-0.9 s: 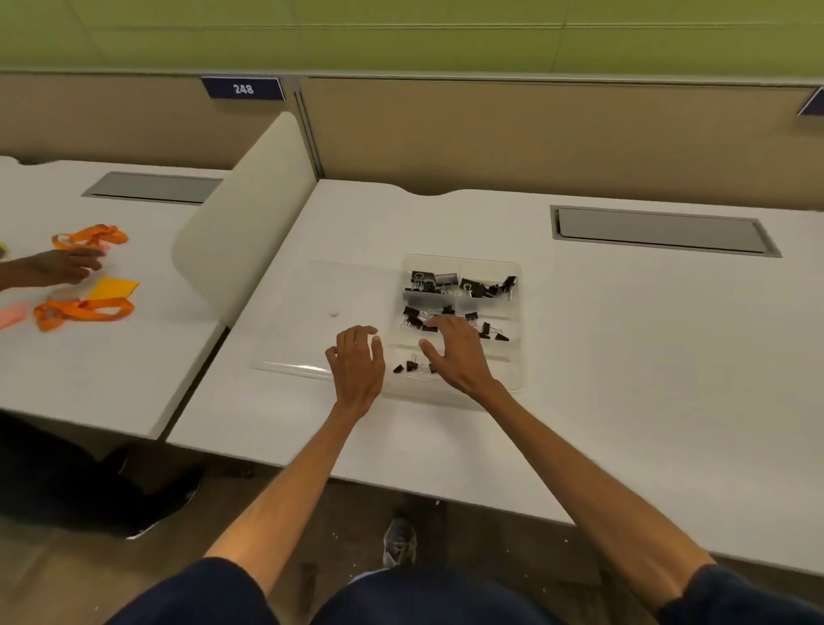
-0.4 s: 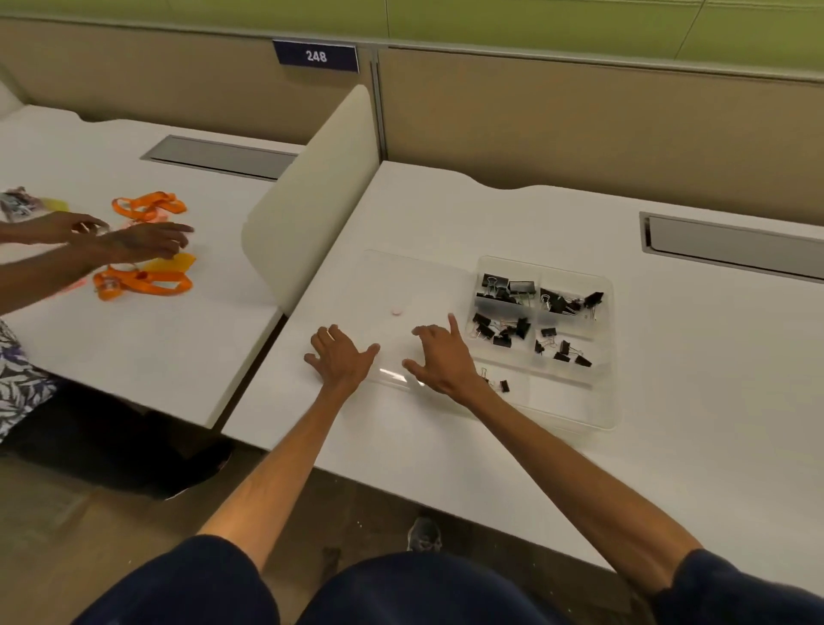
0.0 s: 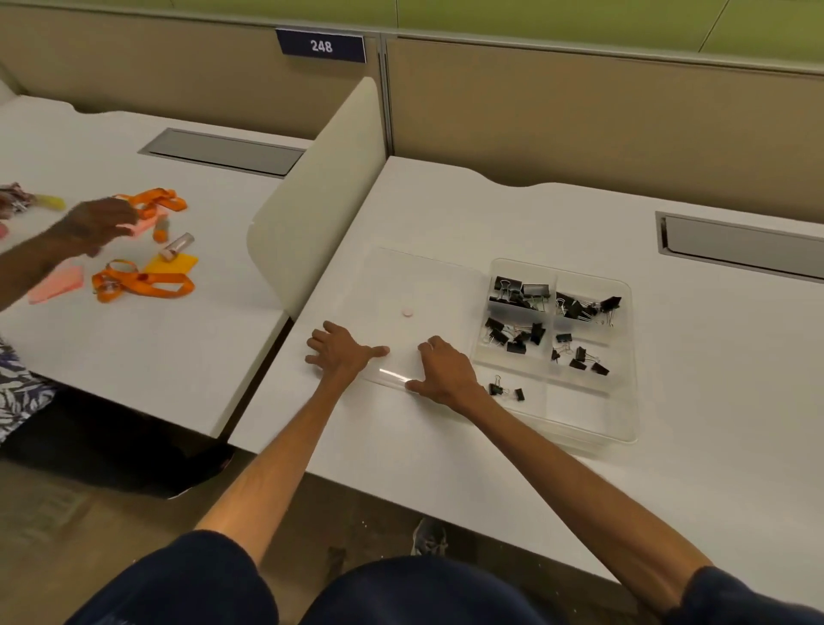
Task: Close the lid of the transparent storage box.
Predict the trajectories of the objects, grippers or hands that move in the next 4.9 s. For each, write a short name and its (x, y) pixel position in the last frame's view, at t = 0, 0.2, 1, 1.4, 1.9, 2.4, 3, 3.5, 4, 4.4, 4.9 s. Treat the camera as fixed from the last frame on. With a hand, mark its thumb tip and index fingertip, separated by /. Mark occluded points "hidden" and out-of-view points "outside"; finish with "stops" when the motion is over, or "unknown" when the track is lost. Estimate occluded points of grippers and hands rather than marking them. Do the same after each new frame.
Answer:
clear plastic lid with orange dot: (407, 313) (409, 313) (491, 253) (512, 296) (537, 320) (554, 333) stops
left hand: (388, 349)/(329, 338) (371, 329)/(334, 326) (502, 265)/(485, 256) (588, 338)/(566, 305) (486, 347)/(454, 335) (489, 352)/(477, 328) (490, 356)/(471, 337) (480, 349)/(474, 369) (483, 335)/(464, 332) (483, 315)/(476, 332) (485, 307)/(472, 318)
right hand: (408, 383)/(425, 353) (409, 371)/(423, 341) (540, 225)/(509, 241) (562, 286)/(571, 269) (623, 348)/(625, 328) (628, 378)/(641, 365) (640, 382)/(633, 394) (638, 381)/(635, 416) (651, 363)/(623, 397) (643, 354)/(617, 384) (644, 358)/(630, 376)

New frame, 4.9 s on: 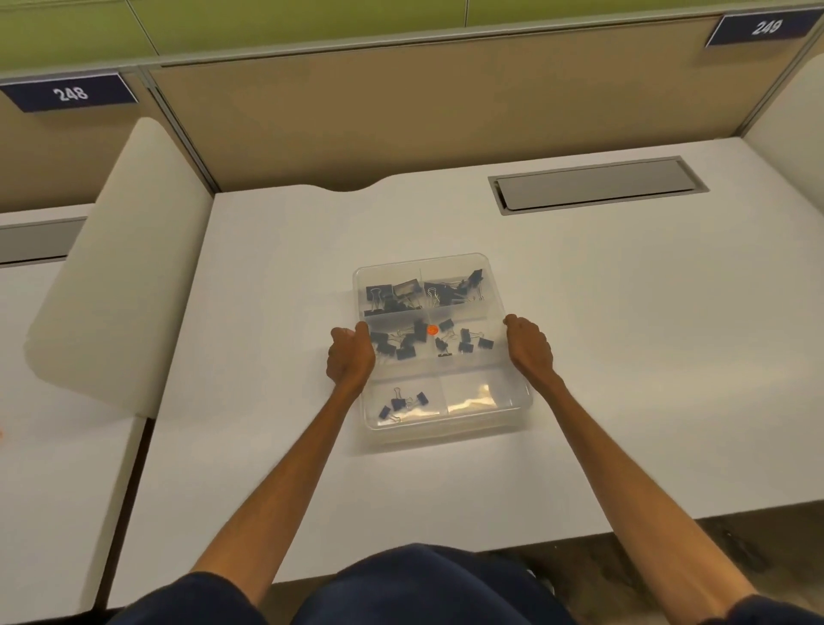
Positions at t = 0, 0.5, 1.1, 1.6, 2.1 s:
left hand: (359, 326)/(353, 340) (357, 268)/(352, 286) (358, 263)/(360, 288) (359, 263)/(353, 281) (387, 275)/(377, 267)
right hand: (514, 321)/(509, 341) (481, 253)/(481, 285) (481, 249)/(477, 279) (480, 251)/(488, 267) (467, 264)/(468, 258)

